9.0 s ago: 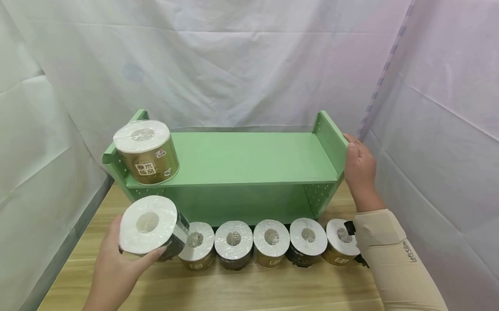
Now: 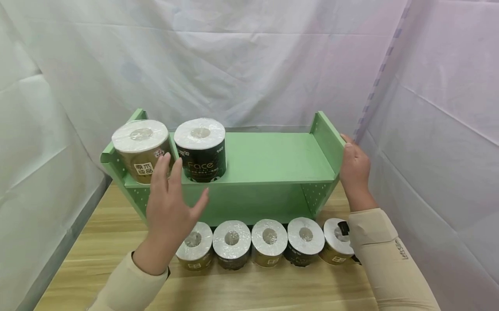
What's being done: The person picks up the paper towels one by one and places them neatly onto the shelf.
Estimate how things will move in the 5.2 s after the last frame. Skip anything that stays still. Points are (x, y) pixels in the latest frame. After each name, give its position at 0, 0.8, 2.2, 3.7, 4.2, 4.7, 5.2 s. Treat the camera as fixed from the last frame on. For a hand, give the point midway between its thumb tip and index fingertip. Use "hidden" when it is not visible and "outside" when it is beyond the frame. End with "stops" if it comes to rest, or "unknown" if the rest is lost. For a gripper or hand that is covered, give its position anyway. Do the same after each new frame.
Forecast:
left hand: (191, 176) (184, 218) (190, 235) (192, 240) (192, 241) (188, 240) (184, 239)

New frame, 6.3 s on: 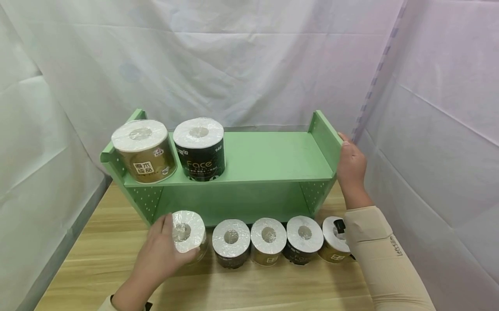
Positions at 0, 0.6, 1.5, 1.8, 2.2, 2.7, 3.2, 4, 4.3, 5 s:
gold-wrapped paper roll: (186, 239) (188, 235) (199, 227) (203, 226) (211, 220) (222, 206) (232, 193) (249, 168) (251, 159) (252, 151)
left hand: (181, 233) (185, 230) (198, 223) (203, 222) (212, 215) (224, 203) (235, 189) (251, 163) (253, 153) (253, 141)

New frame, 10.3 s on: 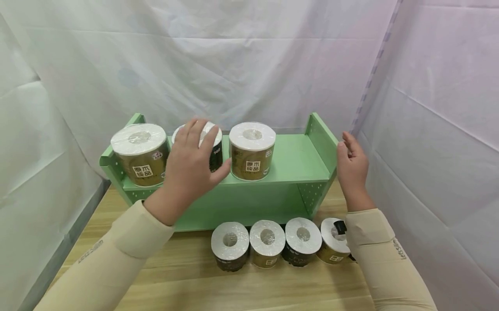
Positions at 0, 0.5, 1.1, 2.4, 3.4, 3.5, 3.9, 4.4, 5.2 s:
left hand: (221, 144) (177, 144) (145, 160) (97, 155) (100, 144) (100, 144) (104, 145) stops
right hand: (346, 136) (346, 137) (342, 148) (324, 181) (293, 191) (289, 192) (279, 195) (264, 207) (244, 220)

